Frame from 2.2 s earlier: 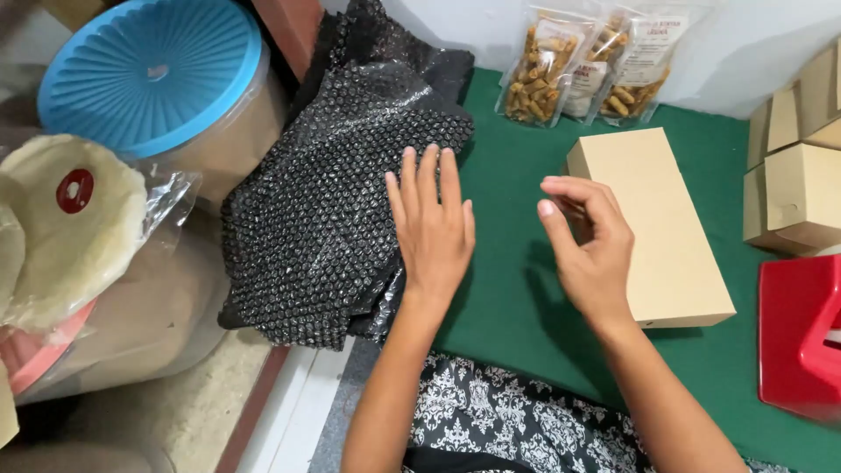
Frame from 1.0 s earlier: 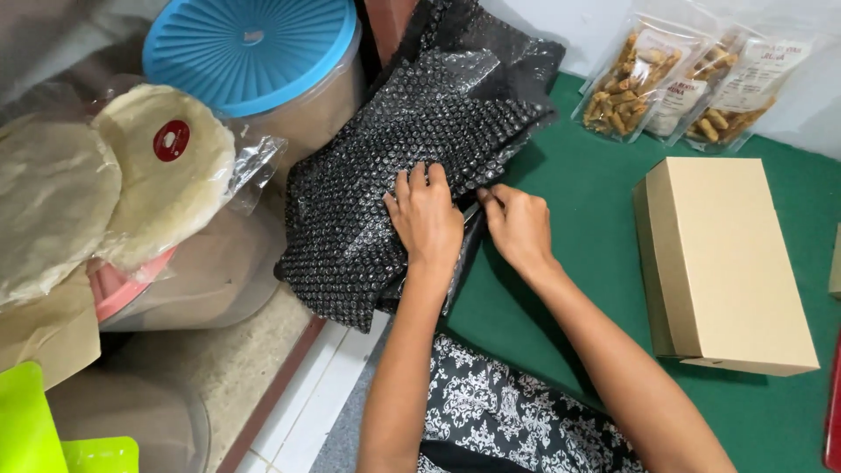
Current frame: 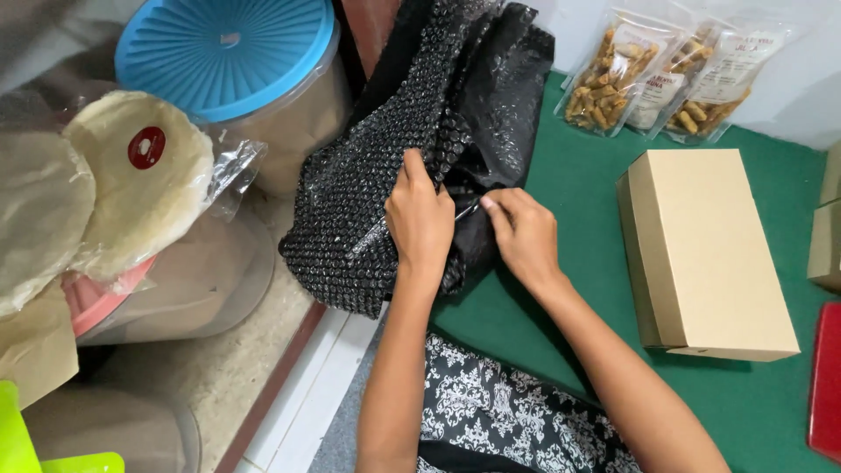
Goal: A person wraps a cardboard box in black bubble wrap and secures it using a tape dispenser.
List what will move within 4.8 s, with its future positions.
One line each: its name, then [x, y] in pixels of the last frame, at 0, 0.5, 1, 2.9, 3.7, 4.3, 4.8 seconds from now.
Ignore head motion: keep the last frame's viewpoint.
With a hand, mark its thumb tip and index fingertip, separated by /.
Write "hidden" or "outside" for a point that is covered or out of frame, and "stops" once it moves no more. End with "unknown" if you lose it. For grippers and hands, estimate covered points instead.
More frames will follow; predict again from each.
brown cardboard box: [706, 252] [706, 252] [706, 252] [706, 252] [699, 271] [743, 301] [743, 301]
black bubble wrap sheet: [499, 151] [491, 184] [559, 152] [782, 190] [777, 163] [771, 174] [832, 203]
red tape dispenser: [828, 378] [828, 378] [828, 378] [828, 378] [828, 378] [828, 378] outside
stack of black bubble wrap sheets: [378, 177] [379, 176] [400, 176] [400, 159] stops
left hand: [437, 190]/[417, 157] [433, 191]/[409, 159] [492, 225]/[455, 140] [532, 232]/[640, 171] [641, 183]/[606, 176] [729, 248]/[691, 216] [763, 264]/[724, 221]
right hand: [487, 202]/[483, 202] [541, 190]/[534, 187] [574, 183]/[565, 190] outside [684, 305]/[734, 239] outside outside

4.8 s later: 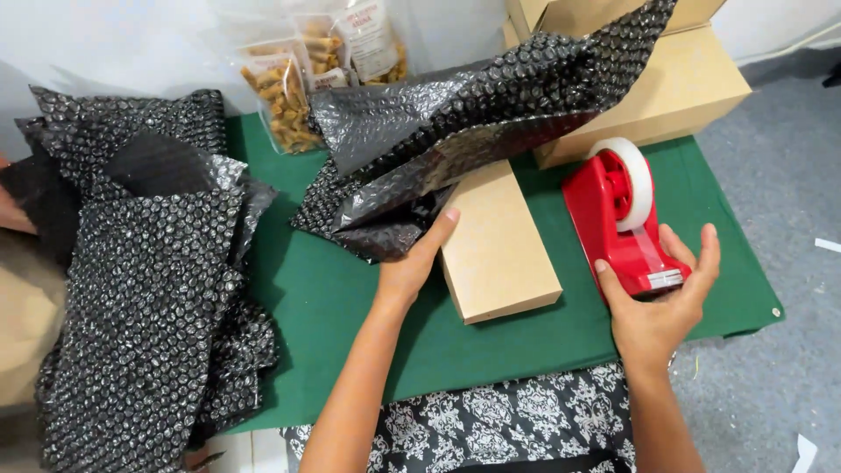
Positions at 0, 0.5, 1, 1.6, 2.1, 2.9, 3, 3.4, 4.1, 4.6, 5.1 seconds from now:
brown cardboard box: [497, 239] [497, 239] [497, 239] [532, 257] [582, 279] [583, 272] stops
black bubble wrap sheet: [467, 131] [512, 140] [521, 143] [514, 147] [533, 173] [361, 210] [326, 230] [260, 267] [321, 223] [321, 285] [336, 282]
red tape dispenser: [620, 221] [684, 213] [702, 208] [659, 225] stops
left hand: [452, 213]/[424, 183] [483, 222]/[455, 194] [496, 229]/[466, 197] [470, 237]/[456, 208] [418, 238]/[419, 214] [244, 232]/[266, 209] [154, 249]/[200, 202] [55, 237]/[82, 224] [193, 330]/[221, 338] [125, 386]/[120, 395] [207, 354]/[207, 324]
right hand: [600, 263]/[713, 230] [656, 251]/[772, 230] [669, 249]/[820, 227] [486, 326]/[551, 278] [563, 337]/[604, 296] [583, 372]/[638, 304] [526, 336]/[548, 263] [401, 259]/[413, 212] [336, 69]/outside [349, 355]/[332, 302] [382, 329]/[382, 314]

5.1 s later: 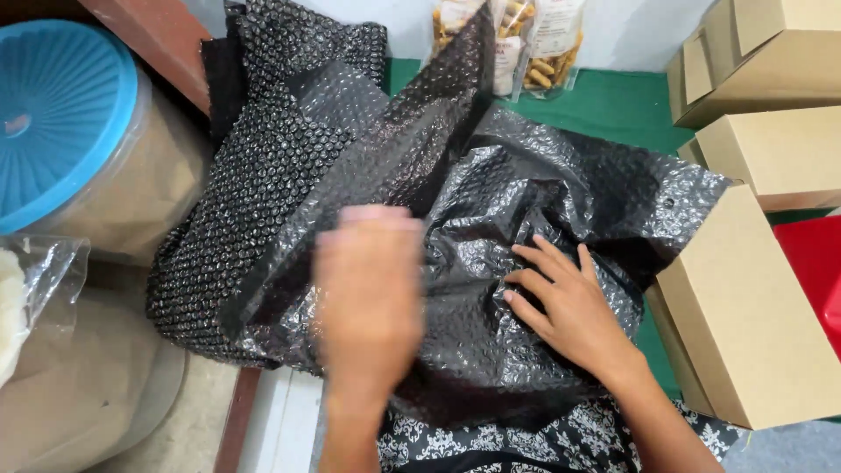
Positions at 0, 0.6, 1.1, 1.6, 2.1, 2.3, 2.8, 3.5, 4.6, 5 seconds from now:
brown cardboard box: [738, 309] [738, 309] [738, 309] [656, 283] [564, 254] [526, 265] [549, 258] [549, 258] [554, 219] [554, 209]
black bubble wrap sheet: [473, 243] [465, 243] [478, 239] [486, 238] [507, 215] [524, 210] [539, 219] [552, 204] [547, 213] [533, 237]
left hand: [401, 265]/[404, 239] [513, 295]/[489, 224] [519, 288]/[489, 221] [537, 286]/[512, 215] [477, 266]/[460, 214] [412, 255]/[407, 219] [422, 170]/[390, 141] [416, 140]/[391, 121] [390, 219]/[371, 214] [564, 362]/[552, 320]
right hand: [508, 300]/[506, 287] [543, 309]/[558, 253] [678, 333]/[769, 242] unknown

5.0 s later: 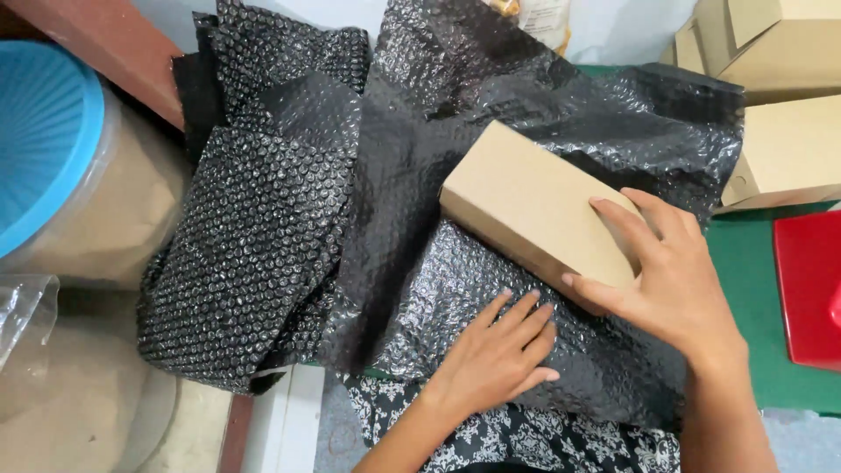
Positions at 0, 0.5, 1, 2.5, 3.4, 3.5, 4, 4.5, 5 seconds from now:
brown cardboard box: [545, 217] [550, 221] [541, 217] [517, 221] [579, 182] [576, 188] [567, 212] [531, 231] [515, 235]
black bubble wrap sheet: [526, 243] [516, 231] [512, 230] [560, 237] [545, 221] [546, 227] [567, 246] [544, 240] [539, 238]
left hand: [563, 373]/[549, 329] [507, 314]/[504, 294] [530, 324]/[459, 224] [405, 200]/[401, 193] [538, 303]/[552, 273] [534, 294]/[549, 279] [523, 316]/[511, 297] [486, 307]/[466, 280] [441, 303]/[447, 289]
right hand: [575, 281]/[597, 205] [571, 290]/[600, 229] [619, 242]/[591, 228] [661, 273]/[693, 239] [587, 212]/[585, 197] [663, 211]/[659, 210] [624, 206]/[629, 160] [595, 171]/[614, 120] [590, 165]/[576, 161]

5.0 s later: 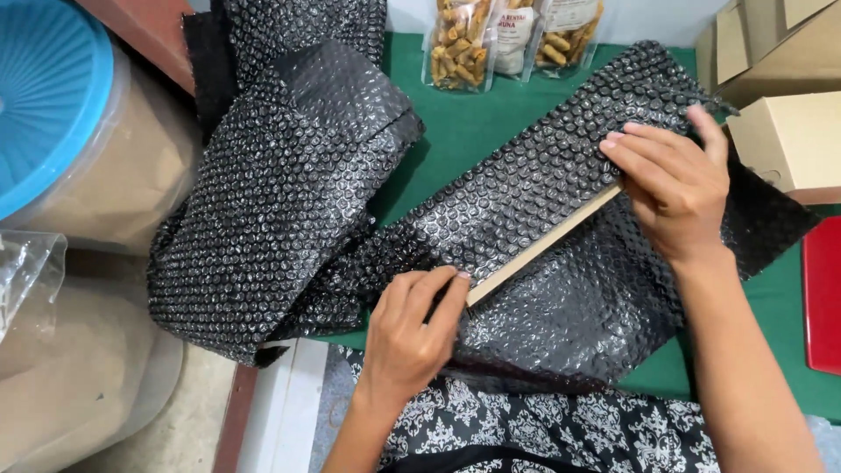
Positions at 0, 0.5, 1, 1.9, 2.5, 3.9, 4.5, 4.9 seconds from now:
brown cardboard box: [532, 226] [529, 231] [561, 226] [546, 214] [534, 217] [568, 207] [575, 200] [575, 199]
black bubble wrap sheet: [559, 230] [558, 231] [565, 236] [560, 241] [559, 245] [592, 235] [600, 234] [603, 231]
left hand: [451, 291]/[458, 277] [432, 297]/[435, 294] [539, 290]/[546, 248] [465, 229]/[466, 195] [388, 221]/[397, 199] [573, 223]/[537, 155] [582, 213]/[544, 149] [583, 214]/[546, 149]
right hand: [617, 156]/[602, 151] [645, 167]/[610, 167] [661, 185]/[609, 172] [639, 221]/[629, 189] [654, 217]/[630, 190] [656, 211]/[639, 183] [655, 207]/[647, 177] [655, 208]/[645, 178]

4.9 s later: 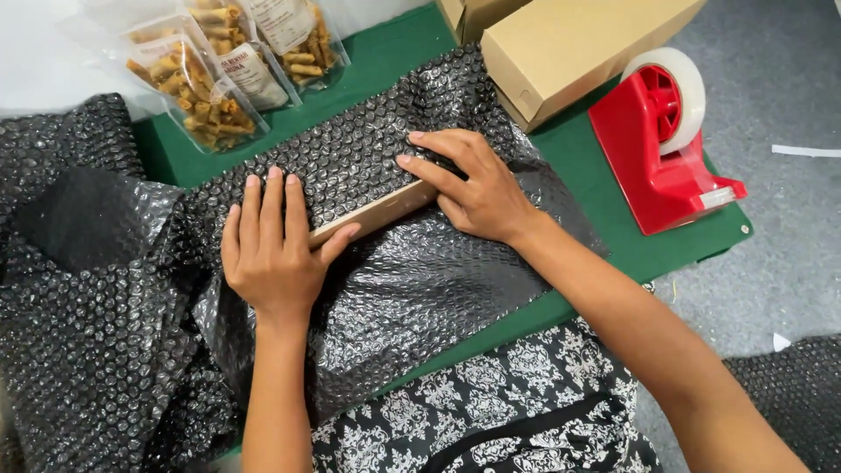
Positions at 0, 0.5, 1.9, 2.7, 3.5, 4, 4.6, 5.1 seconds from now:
brown cardboard box: [368, 204] [369, 206] [344, 224] [357, 227] [392, 255] [396, 257] [396, 257] [383, 241]
black bubble wrap sheet: [388, 230] [389, 234] [376, 241] [388, 244] [362, 215] [371, 191] [355, 176] [350, 180]
left hand: [360, 225]/[294, 182] [361, 224]/[294, 184] [289, 252]/[257, 246] [273, 299]/[235, 276] [248, 289]/[254, 239] [164, 216]/[174, 182] [244, 248]/[215, 206] [322, 344]/[255, 250]
right hand: [439, 176]/[400, 161] [441, 177]/[398, 162] [427, 198]/[436, 168] [441, 208]/[484, 145] [528, 247]/[506, 228] [470, 159]/[440, 133] [465, 60]/[474, 22] [475, 262]/[439, 146]

